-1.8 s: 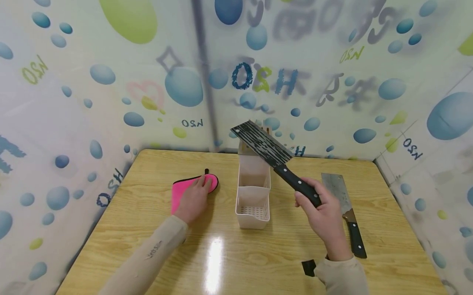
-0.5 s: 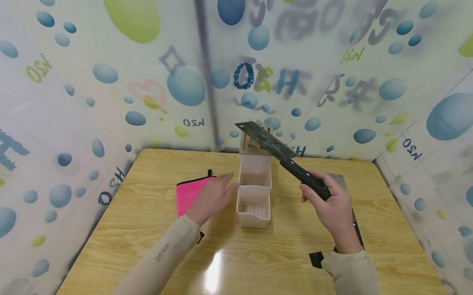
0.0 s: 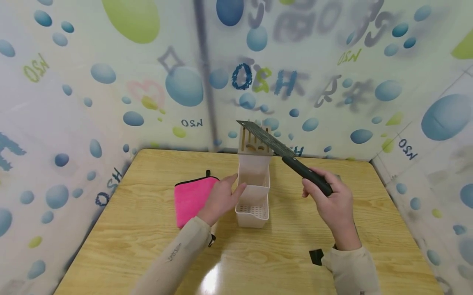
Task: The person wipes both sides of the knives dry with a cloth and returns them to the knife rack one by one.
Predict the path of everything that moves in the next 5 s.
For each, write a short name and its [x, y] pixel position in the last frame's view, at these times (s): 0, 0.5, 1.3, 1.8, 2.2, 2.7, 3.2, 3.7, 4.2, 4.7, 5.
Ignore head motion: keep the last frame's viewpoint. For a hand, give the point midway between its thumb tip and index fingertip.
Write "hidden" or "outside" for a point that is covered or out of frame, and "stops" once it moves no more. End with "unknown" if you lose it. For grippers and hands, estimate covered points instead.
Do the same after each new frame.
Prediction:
dark textured cleaver: [281, 151] [283, 150] [289, 145] [297, 141] [301, 135] [302, 129] [299, 126] [295, 125] [290, 124] [287, 125] [285, 126]
right hand: [301, 175] [303, 173] [310, 164] [315, 155] [316, 144] [317, 131] [312, 122] [306, 116] [307, 114] [303, 114] [300, 114]

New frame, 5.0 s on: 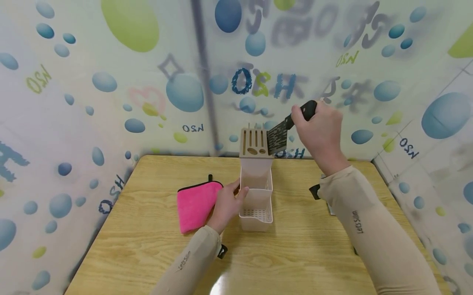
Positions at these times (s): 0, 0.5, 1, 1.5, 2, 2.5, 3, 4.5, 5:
dark textured cleaver: [286, 129] [282, 129] [279, 128] [277, 127] [274, 128] [272, 130] [271, 131] [271, 135] [271, 137]
right hand: [300, 117] [291, 113] [284, 111] [280, 113] [274, 111] [271, 116] [270, 120] [272, 134] [282, 152]

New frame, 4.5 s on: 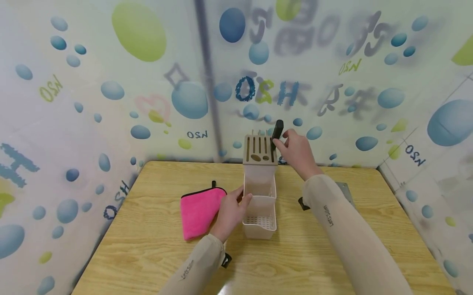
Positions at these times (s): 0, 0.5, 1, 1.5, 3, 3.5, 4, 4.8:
silver cleaver with black handle: [346, 193] [346, 193] [346, 193] [346, 193] [352, 217] [352, 217] [350, 216] [337, 213]
left hand: [245, 189] [244, 189] [226, 192] [211, 200] [204, 211] [207, 213] [201, 212] [200, 212]
right hand: [275, 140] [285, 158] [303, 169] [323, 188] [356, 237] [360, 245] [356, 245] [338, 237]

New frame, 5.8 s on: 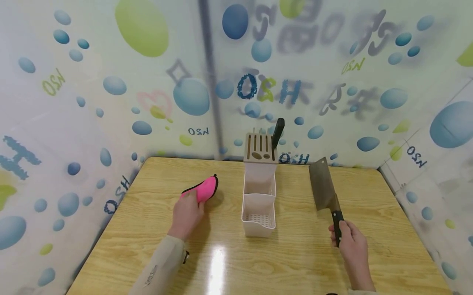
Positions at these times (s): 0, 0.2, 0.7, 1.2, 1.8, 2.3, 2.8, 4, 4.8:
silver cleaver with black handle: [330, 202] [328, 198] [326, 192] [316, 191] [300, 186] [286, 182] [272, 182] [256, 192] [254, 191]
pink cloth with black trim: [202, 192] [204, 189] [202, 184] [202, 179] [205, 173] [210, 168] [214, 160] [218, 157] [219, 156]
left hand: [195, 199] [195, 197] [193, 192] [195, 184] [200, 178] [205, 172] [208, 166] [225, 156] [227, 153]
right hand: [335, 222] [332, 218] [329, 215] [317, 220] [303, 217] [290, 211] [278, 212] [264, 217] [262, 219]

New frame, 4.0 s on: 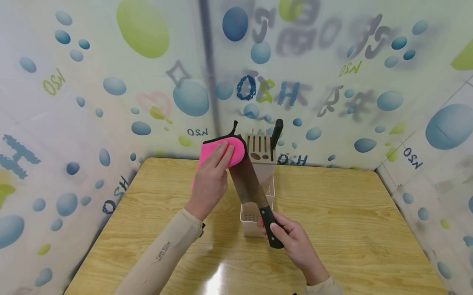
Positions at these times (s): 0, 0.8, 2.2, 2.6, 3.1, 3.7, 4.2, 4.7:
silver cleaver with black handle: [255, 192] [253, 191] [258, 186] [260, 187] [263, 187] [268, 181] [262, 184] [257, 186]
pink cloth with black trim: [217, 157] [218, 156] [226, 173] [229, 176] [230, 179] [230, 182] [225, 179] [216, 169]
left hand: [225, 156] [227, 153] [237, 173] [242, 176] [243, 181] [243, 184] [236, 180] [228, 171]
right hand: [262, 217] [261, 218] [263, 212] [263, 210] [263, 210] [266, 207] [264, 210] [262, 212]

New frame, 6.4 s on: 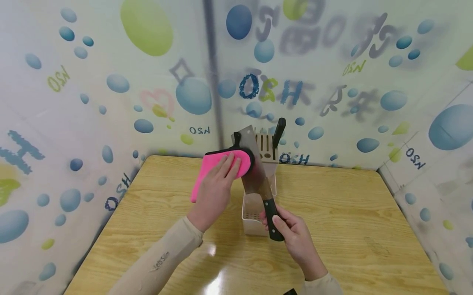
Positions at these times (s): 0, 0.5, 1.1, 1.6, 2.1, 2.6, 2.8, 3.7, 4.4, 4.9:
silver cleaver with black handle: [260, 184] [262, 181] [259, 184] [255, 186] [256, 185] [260, 184] [260, 184] [263, 181] [268, 179] [264, 166]
pink cloth with black trim: [217, 168] [220, 172] [218, 163] [213, 155] [217, 147] [223, 153] [227, 160] [233, 170] [239, 178] [241, 182]
left hand: [229, 168] [232, 173] [228, 163] [224, 153] [226, 145] [234, 153] [238, 160] [246, 172] [252, 181] [257, 189]
right hand: [265, 210] [265, 209] [263, 210] [262, 211] [264, 212] [264, 211] [264, 209] [265, 205] [266, 201] [268, 197]

